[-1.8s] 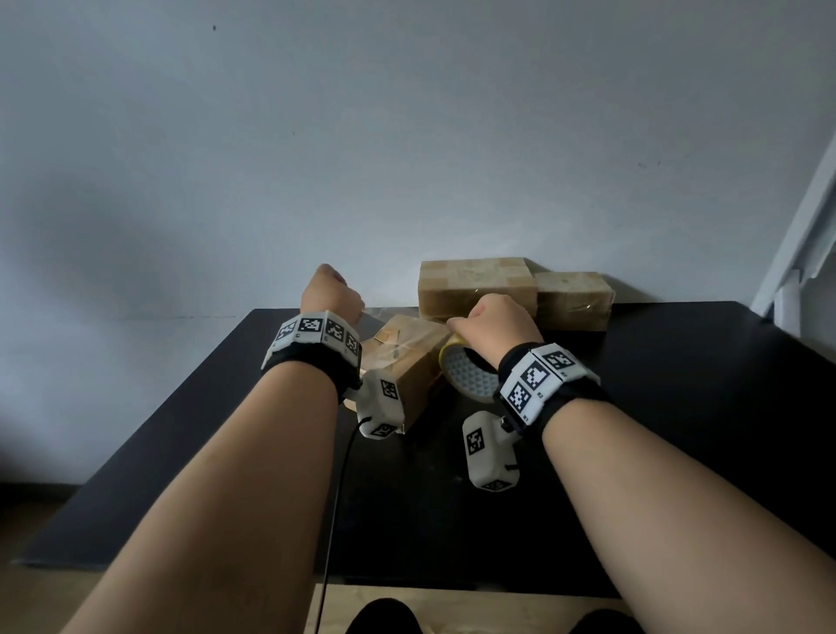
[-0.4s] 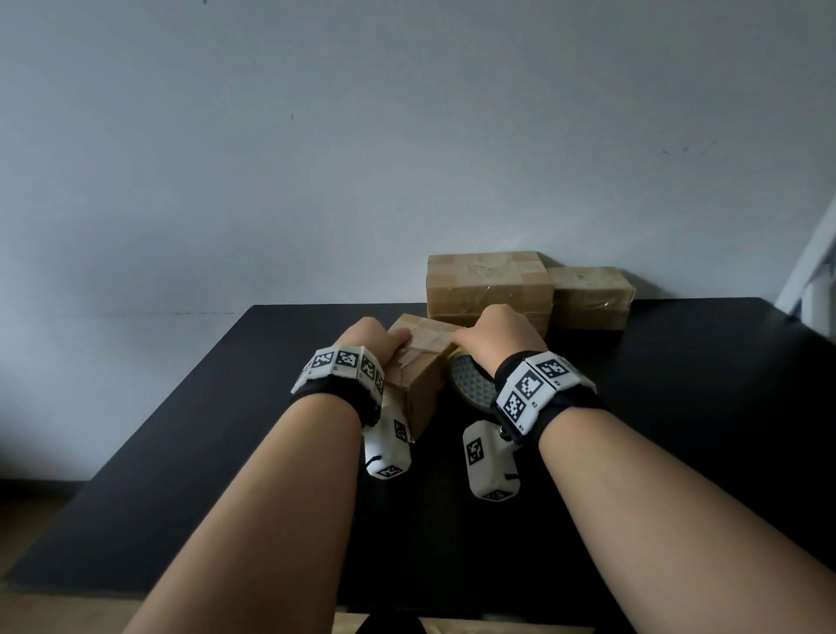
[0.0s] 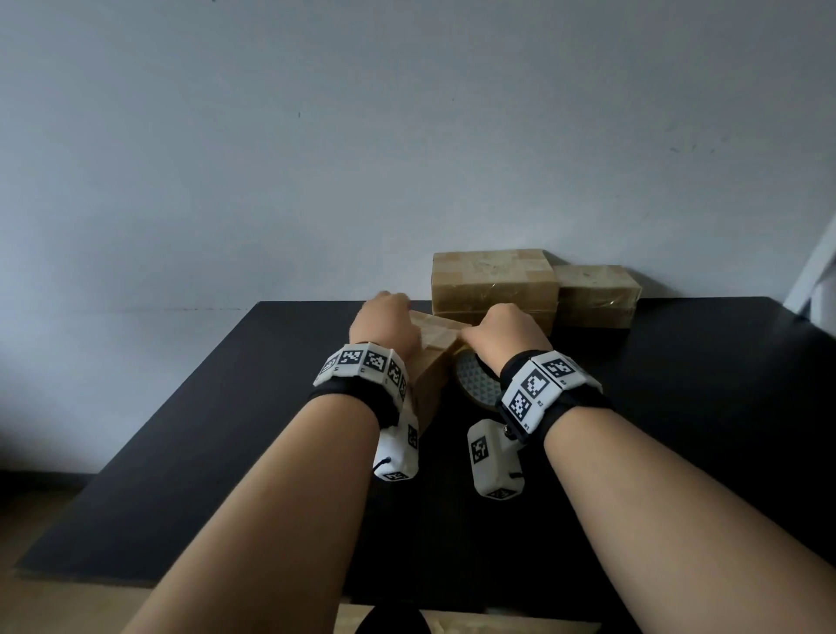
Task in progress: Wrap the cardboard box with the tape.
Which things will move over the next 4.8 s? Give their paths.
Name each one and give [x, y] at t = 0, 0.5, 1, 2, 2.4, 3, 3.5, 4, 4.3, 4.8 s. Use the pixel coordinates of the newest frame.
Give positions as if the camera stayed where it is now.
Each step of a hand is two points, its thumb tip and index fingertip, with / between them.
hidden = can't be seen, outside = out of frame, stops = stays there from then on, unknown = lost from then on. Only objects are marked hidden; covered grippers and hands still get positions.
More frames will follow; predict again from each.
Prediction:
small cardboard box with white label: [426, 363] [421, 370] [440, 369] [435, 351] [426, 344] [423, 343] [428, 349] [454, 366] [452, 361] [456, 359]
roll of yellowish clear tape: [483, 376] [484, 377] [499, 330] [501, 382] [474, 370] [470, 368] [483, 361] [512, 391] [505, 369] [516, 352]
left hand: [412, 325]/[410, 318] [451, 356]/[438, 335] [447, 352]/[462, 320] [422, 330]/[436, 319] [409, 320]/[433, 295] [409, 315]/[433, 302] [433, 360]/[431, 297] [459, 359]/[453, 309] [448, 348]/[442, 322] [452, 326]/[452, 335]
right hand: [468, 334]/[482, 347] [478, 315]/[493, 335] [488, 267]/[501, 300] [479, 339]/[502, 354] [460, 323]/[473, 343] [451, 320]/[469, 344] [467, 307]/[493, 339] [487, 339]/[514, 360] [487, 314]/[521, 346] [500, 305]/[510, 326]

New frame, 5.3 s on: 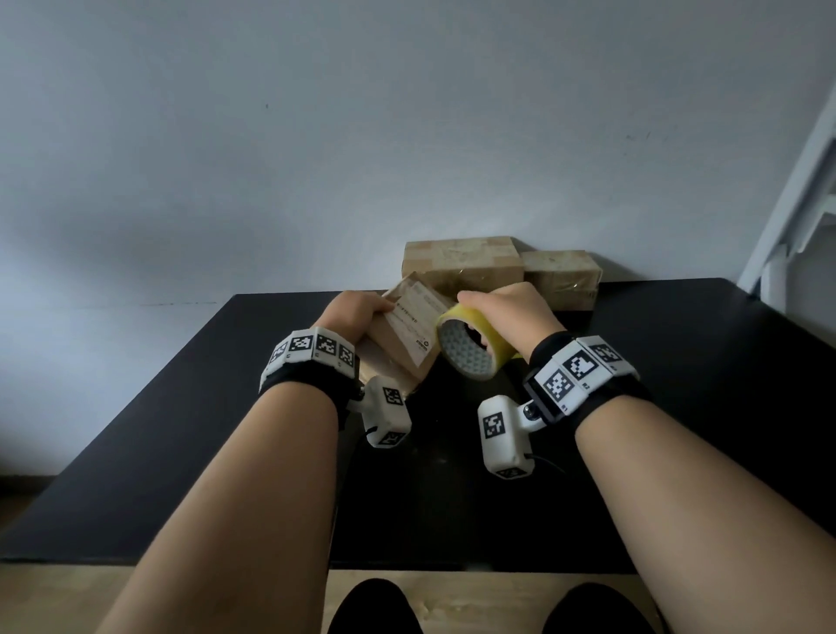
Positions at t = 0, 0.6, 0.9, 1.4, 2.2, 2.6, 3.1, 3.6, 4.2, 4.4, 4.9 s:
small cardboard box with white label: [408, 332] [400, 354] [401, 354] [403, 354] [405, 353] [403, 355] [409, 352] [396, 348] [390, 343] stops
roll of yellowish clear tape: [473, 341] [472, 376] [470, 376] [471, 377] [470, 376] [470, 377] [480, 334] [475, 334] [449, 371] [447, 371] [442, 365]
left hand: [394, 306]/[399, 317] [374, 330]/[380, 325] [388, 330]/[401, 311] [406, 348]/[408, 328] [402, 354]/[413, 334] [426, 364]/[436, 338] [426, 349]/[436, 308] [396, 335]/[417, 307] [376, 327]/[383, 294] [380, 322]/[408, 307] [396, 317]/[409, 299]
right hand: [459, 293]/[476, 326] [441, 339]/[465, 349] [442, 340]/[462, 348] [441, 337]/[462, 345] [442, 338]/[463, 348] [438, 339]/[461, 348] [457, 275]/[475, 304] [449, 293]/[463, 310] [426, 327]/[447, 345] [423, 321]/[441, 340] [411, 321]/[431, 341]

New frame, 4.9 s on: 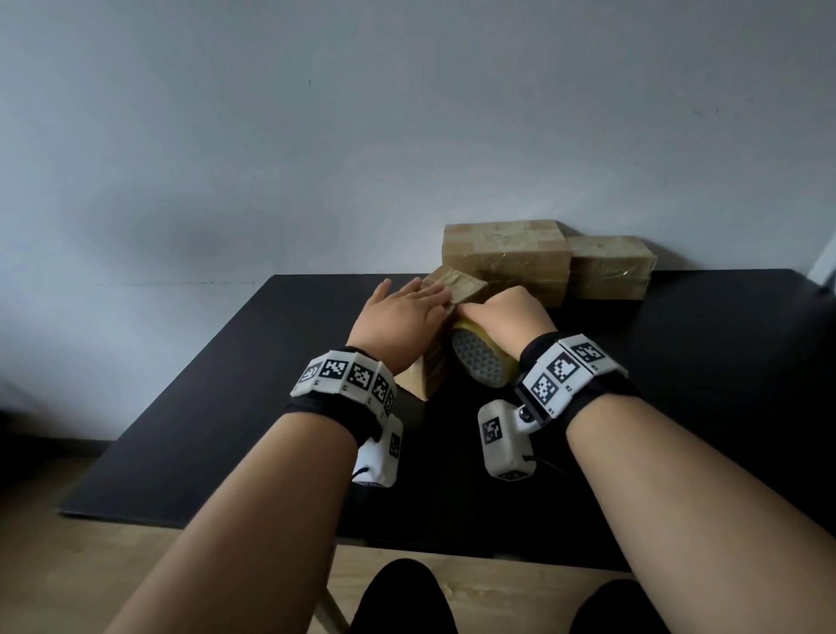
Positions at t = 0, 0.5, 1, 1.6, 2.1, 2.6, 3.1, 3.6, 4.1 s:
roll of yellowish clear tape: [485, 352] [485, 341] [485, 320] [501, 335] [494, 367] [483, 366] stops
left hand: [440, 300]/[452, 283] [433, 335]/[444, 284] [434, 308]/[444, 277] [406, 298]/[420, 274] [393, 316]/[404, 296] [411, 313]/[416, 308] [414, 318]/[416, 310] [426, 320]/[436, 306] [420, 315]/[420, 311]
right hand: [454, 305]/[473, 326] [468, 288]/[485, 327] [472, 271]/[482, 298] [485, 283]/[518, 313] [472, 324]/[492, 335] [459, 314]/[481, 333] [455, 314]/[471, 331] [461, 314]/[472, 333] [462, 313]/[473, 331]

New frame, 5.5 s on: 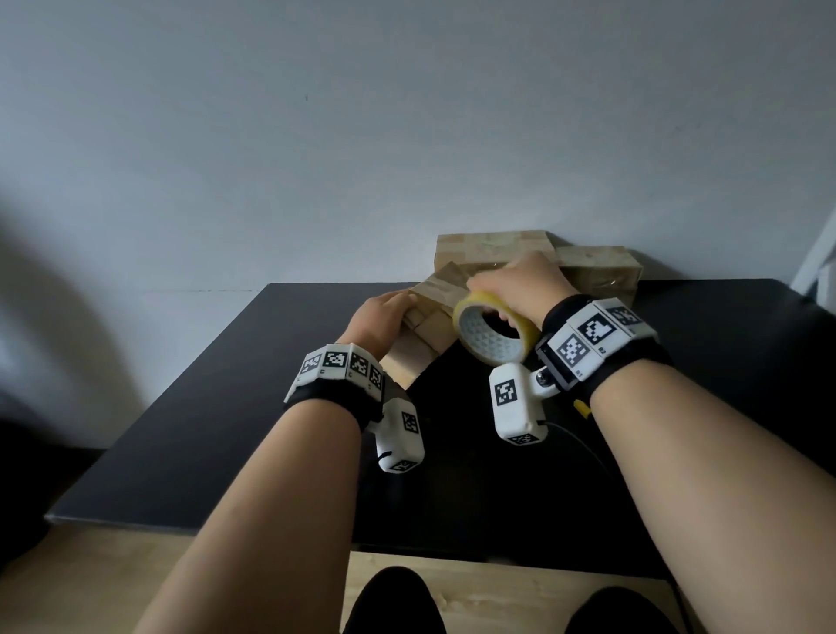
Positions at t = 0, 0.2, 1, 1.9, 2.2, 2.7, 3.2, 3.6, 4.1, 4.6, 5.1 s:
small cardboard box with white label: [426, 324] [429, 320] [415, 324] [417, 332] [422, 341] [430, 328] [421, 325] [415, 324] stops
roll of yellowish clear tape: [495, 329] [490, 362] [460, 353] [463, 334] [460, 307] [487, 366] [484, 369] [461, 378] [452, 369] stops
left hand: [411, 296]/[426, 291] [403, 294]/[417, 292] [404, 302]/[415, 283] [426, 331]/[417, 286] [421, 314]/[444, 293] [407, 311]/[434, 294] [388, 304]/[399, 313] [381, 309]/[387, 303] [388, 322]/[396, 305] [403, 333]/[415, 311] [416, 343]/[429, 322]
right hand: [474, 287]/[486, 306] [470, 320]/[488, 336] [442, 304]/[460, 327] [441, 281]/[460, 314] [452, 257]/[462, 285] [452, 310]/[474, 343] [462, 328]/[471, 348] [439, 333]/[446, 334] [433, 314]/[450, 322] [446, 320]/[451, 327] [457, 307]/[461, 329]

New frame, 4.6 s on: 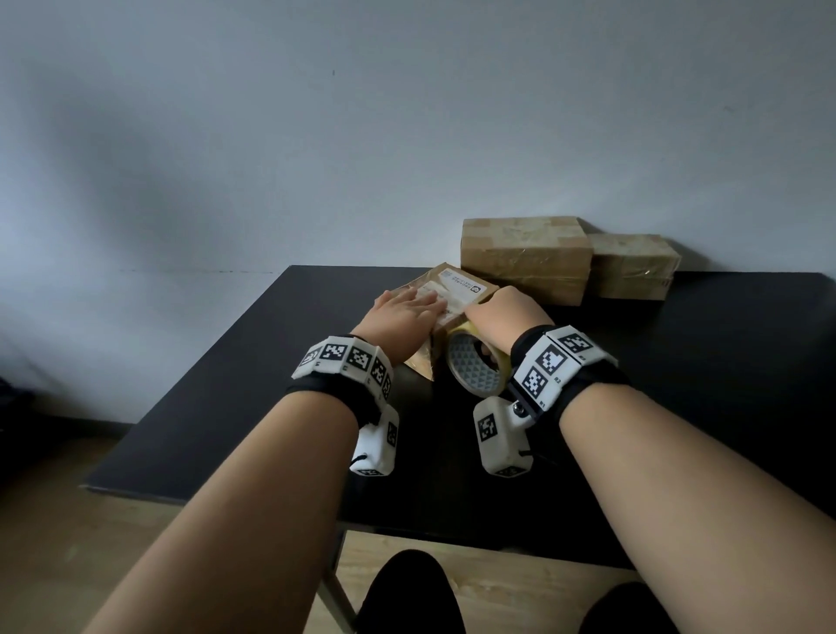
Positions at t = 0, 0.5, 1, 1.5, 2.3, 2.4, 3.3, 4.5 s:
small cardboard box with white label: [436, 316] [438, 314] [437, 314] [444, 322] [452, 299] [450, 299] [431, 297] [430, 298]
roll of yellowish clear tape: [478, 359] [479, 360] [486, 351] [488, 289] [485, 368] [480, 365] [457, 339] [468, 310]
left hand: [429, 318]/[441, 296] [443, 328]/[456, 308] [442, 349]/[445, 304] [439, 288]/[456, 293] [412, 273]/[419, 290] [407, 271]/[412, 287] [426, 286]/[439, 273] [420, 267]/[426, 261]
right hand: [474, 306]/[478, 313] [486, 293]/[488, 316] [490, 288]/[488, 311] [495, 244]/[493, 271] [473, 316]/[490, 342] [466, 311]/[484, 337] [453, 287]/[466, 311] [457, 257]/[471, 287]

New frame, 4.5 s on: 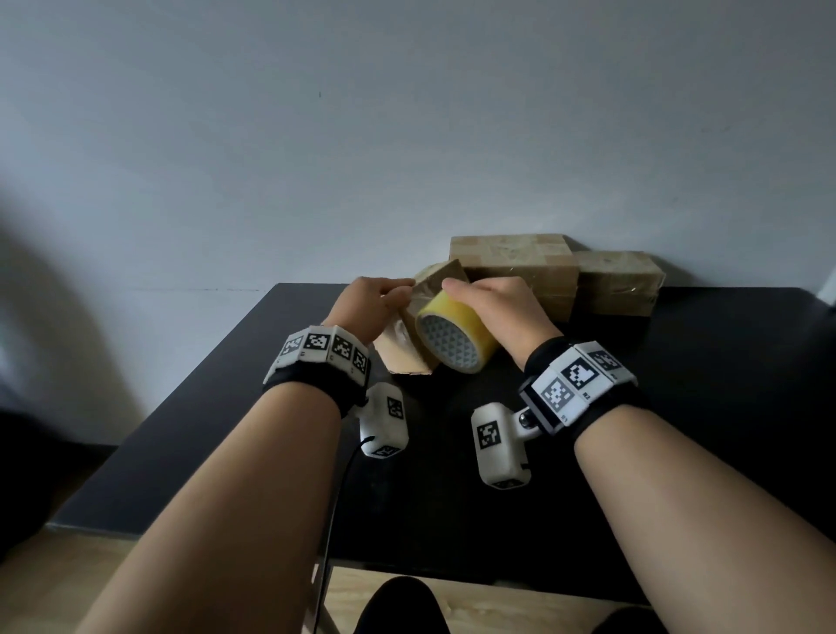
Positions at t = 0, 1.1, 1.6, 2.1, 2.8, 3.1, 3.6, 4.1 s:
small cardboard box with white label: [418, 319] [412, 309] [403, 316] [395, 322] stops
roll of yellowish clear tape: [456, 332] [454, 372] [454, 359] [441, 353] [434, 350] [443, 343] [444, 331] [455, 338]
left hand: [407, 288]/[413, 281] [378, 275]/[391, 286] [367, 287]/[379, 296] [355, 307]/[374, 295] [366, 321]/[379, 331] [368, 316]/[391, 311] [360, 317]/[384, 309] [368, 320]/[381, 316]
right hand: [443, 280]/[458, 308] [423, 329]/[443, 339] [422, 319]/[453, 322] [421, 318]/[432, 325] [407, 314]/[423, 321] [411, 299]/[437, 312] [421, 298]/[449, 292] [430, 306]/[455, 307]

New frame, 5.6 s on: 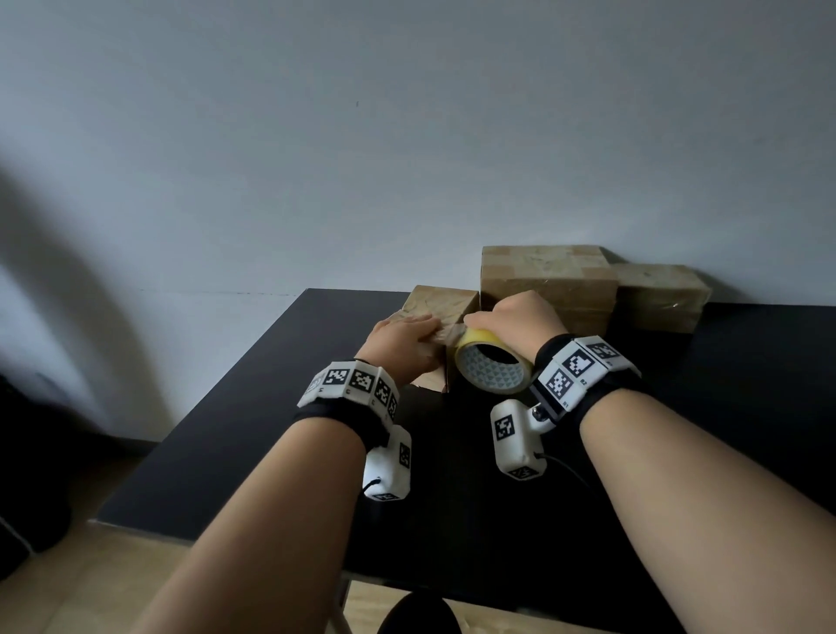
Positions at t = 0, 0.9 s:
roll of yellowish clear tape: [492, 361] [474, 312]
left hand: [441, 348]/[443, 322] [430, 319]/[443, 312]
right hand: [468, 321]/[504, 332] [469, 263]/[482, 284]

